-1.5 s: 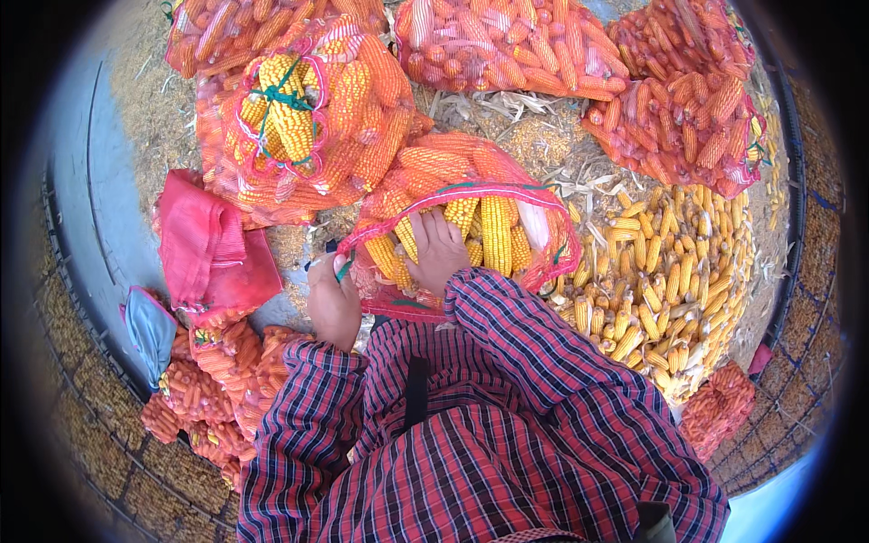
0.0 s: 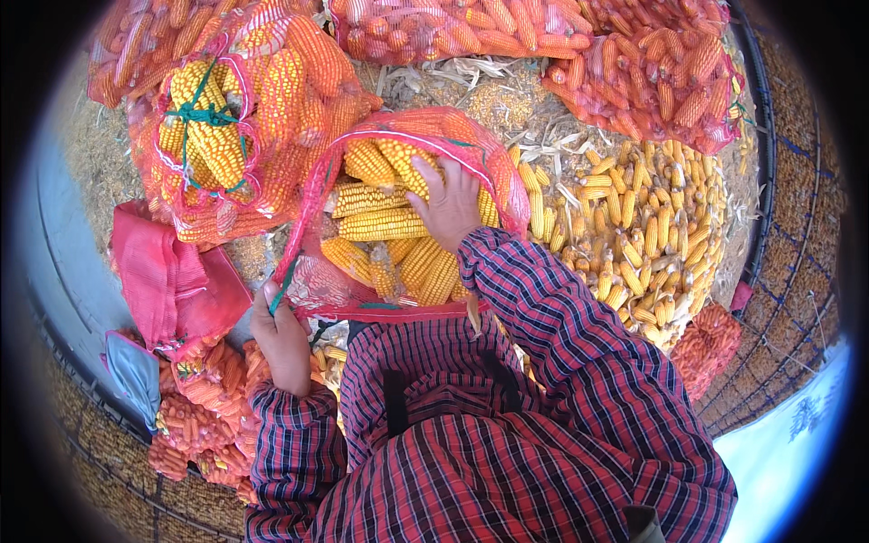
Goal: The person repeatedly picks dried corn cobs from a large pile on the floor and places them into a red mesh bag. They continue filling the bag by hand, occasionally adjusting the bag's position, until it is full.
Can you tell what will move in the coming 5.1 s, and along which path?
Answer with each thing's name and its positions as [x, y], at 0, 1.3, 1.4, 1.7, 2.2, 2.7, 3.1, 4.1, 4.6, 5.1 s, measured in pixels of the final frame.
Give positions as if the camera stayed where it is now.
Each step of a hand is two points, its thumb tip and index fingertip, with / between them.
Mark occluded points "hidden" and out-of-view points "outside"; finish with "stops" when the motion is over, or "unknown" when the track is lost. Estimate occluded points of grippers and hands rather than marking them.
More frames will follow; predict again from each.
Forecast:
open red mesh bag with green drawstring: [401, 217] [424, 183] stops
long yellow and orange corn cob pair: hidden hidden hidden hidden hidden hidden [386, 413] [325, 365] [396, 375] [391, 378]
golden corn cob: hidden hidden hidden hidden hidden hidden [398, 430] [398, 430] [398, 430] [349, 391]
left hand: [267, 285]/[287, 282] [430, 284]/[422, 258] [424, 283]/[415, 259] [429, 243]/[426, 222] [465, 284]/[463, 267] [474, 335]/[472, 321] [438, 390]/[438, 383] [371, 353]/[370, 352] [395, 384]/[385, 370] [399, 376]/[376, 371]
right hand: [407, 191]/[417, 151] [442, 223]/[436, 187] [443, 228]/[434, 198] [446, 299]/[462, 270] [403, 361]/[420, 346] [406, 382]/[420, 374] [369, 405]/[373, 401] [322, 357]/[306, 364] [379, 378]/[387, 378] [333, 370]/[329, 395]

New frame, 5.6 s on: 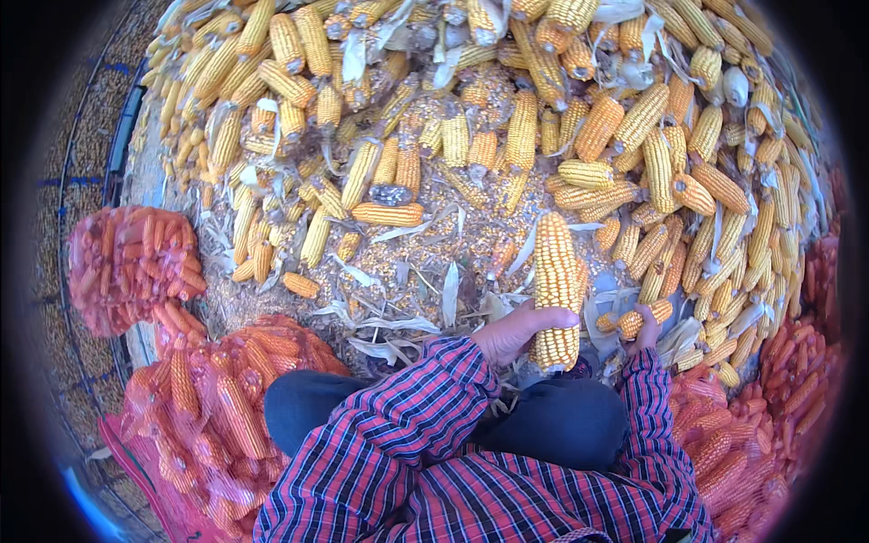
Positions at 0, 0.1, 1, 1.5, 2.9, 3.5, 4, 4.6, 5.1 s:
long yellow and orange corn cob pair: [557, 289] [545, 268] [128, 517] [168, 494] hidden hidden hidden hidden hidden
golden corn cob: [644, 319] [624, 302] [106, 506] [149, 530] hidden hidden hidden hidden hidden
bunch of several corn cobs: hidden hidden hidden hidden hidden [594, 206] [594, 206] [568, 210] [574, 232]
left hand: [575, 316]/[580, 315] [564, 335]/[568, 296] [133, 505]/[133, 481] [172, 483]/[153, 462] [172, 537]/[147, 519] [415, 314]/[413, 291] [532, 232]/[536, 200] [547, 214]/[544, 148] [576, 246]/[558, 191]
right hand: [634, 307]/[641, 302] [627, 282]/[620, 272] [134, 479]/[84, 448] [201, 474]/[179, 452] [248, 373]/[226, 339] [597, 256]/[632, 262] [629, 234]/[651, 238] [584, 230]/[614, 227] [604, 239]/[590, 228]

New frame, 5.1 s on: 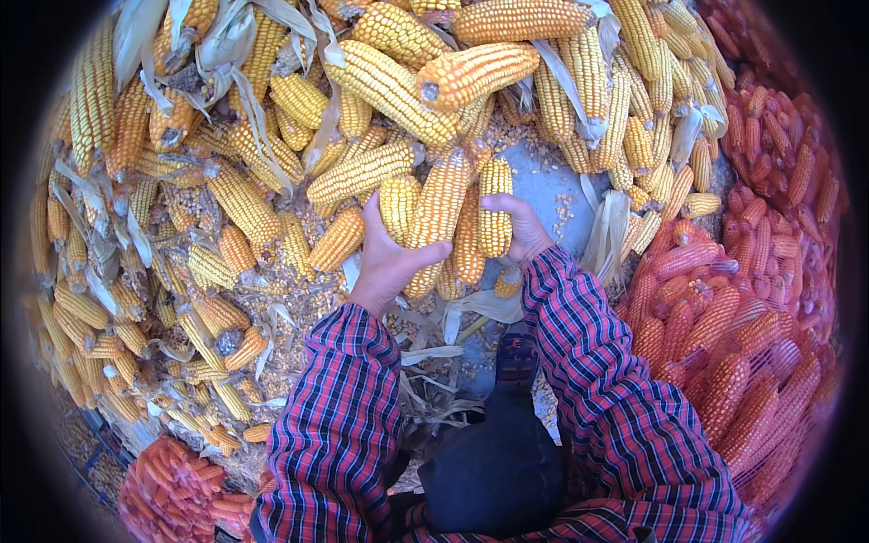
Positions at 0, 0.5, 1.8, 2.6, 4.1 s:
open red mesh bag with green drawstring: [291, 532] [291, 532] [291, 532] [287, 516] [273, 489]
bunch of several corn cobs: [445, 217] [449, 268] outside outside outside
left hand: [450, 247]/[391, 193] [462, 338]/[353, 250] outside outside outside
right hand: [482, 201]/[460, 196] [488, 294]/[446, 243] outside outside outside

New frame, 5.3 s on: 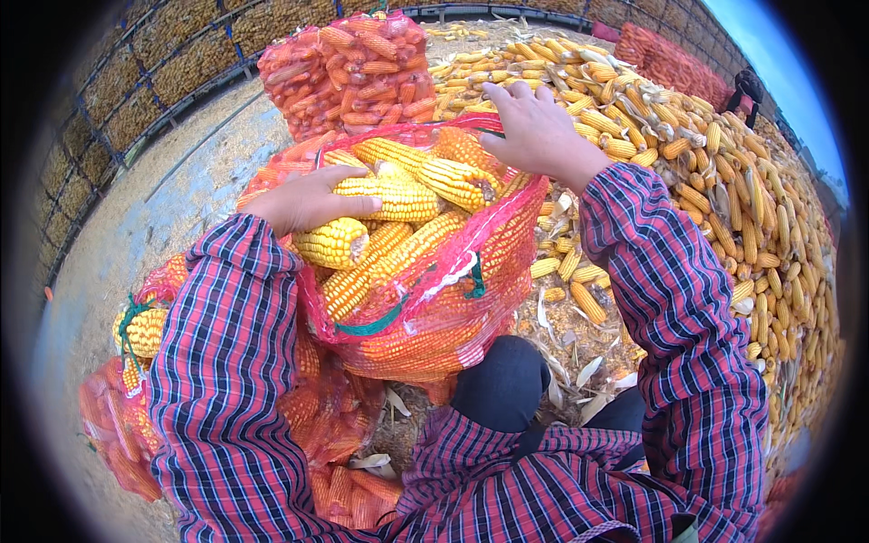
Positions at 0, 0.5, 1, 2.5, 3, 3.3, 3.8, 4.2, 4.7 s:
open red mesh bag with green drawstring: [414, 258] [405, 249] [401, 305] stops
pair of yellow corn cobs: hidden hidden hidden [638, 447] [672, 427] [658, 434] [659, 188] [395, 225] [407, 219]
short orange corn cobs: hidden hidden hidden [602, 440] [614, 444] [628, 379] [571, 239] [376, 283] [380, 252]
left hand: [381, 206]/[365, 176] [369, 206]/[351, 199] [552, 149]/[531, 116] [593, 438]/[603, 434] [604, 447]/[600, 438] [645, 380]/[627, 396] [623, 218]/[547, 250] [419, 286]/[348, 300] [420, 247]/[325, 260]
right hand: [484, 131]/[494, 100] [497, 135]/[499, 116] [640, 142]/[621, 124] [648, 446]/[640, 446] [703, 417]/[656, 421] [681, 427]/[642, 432] [703, 168]/[630, 228] [430, 258]/[403, 215] [411, 200]/[398, 181]

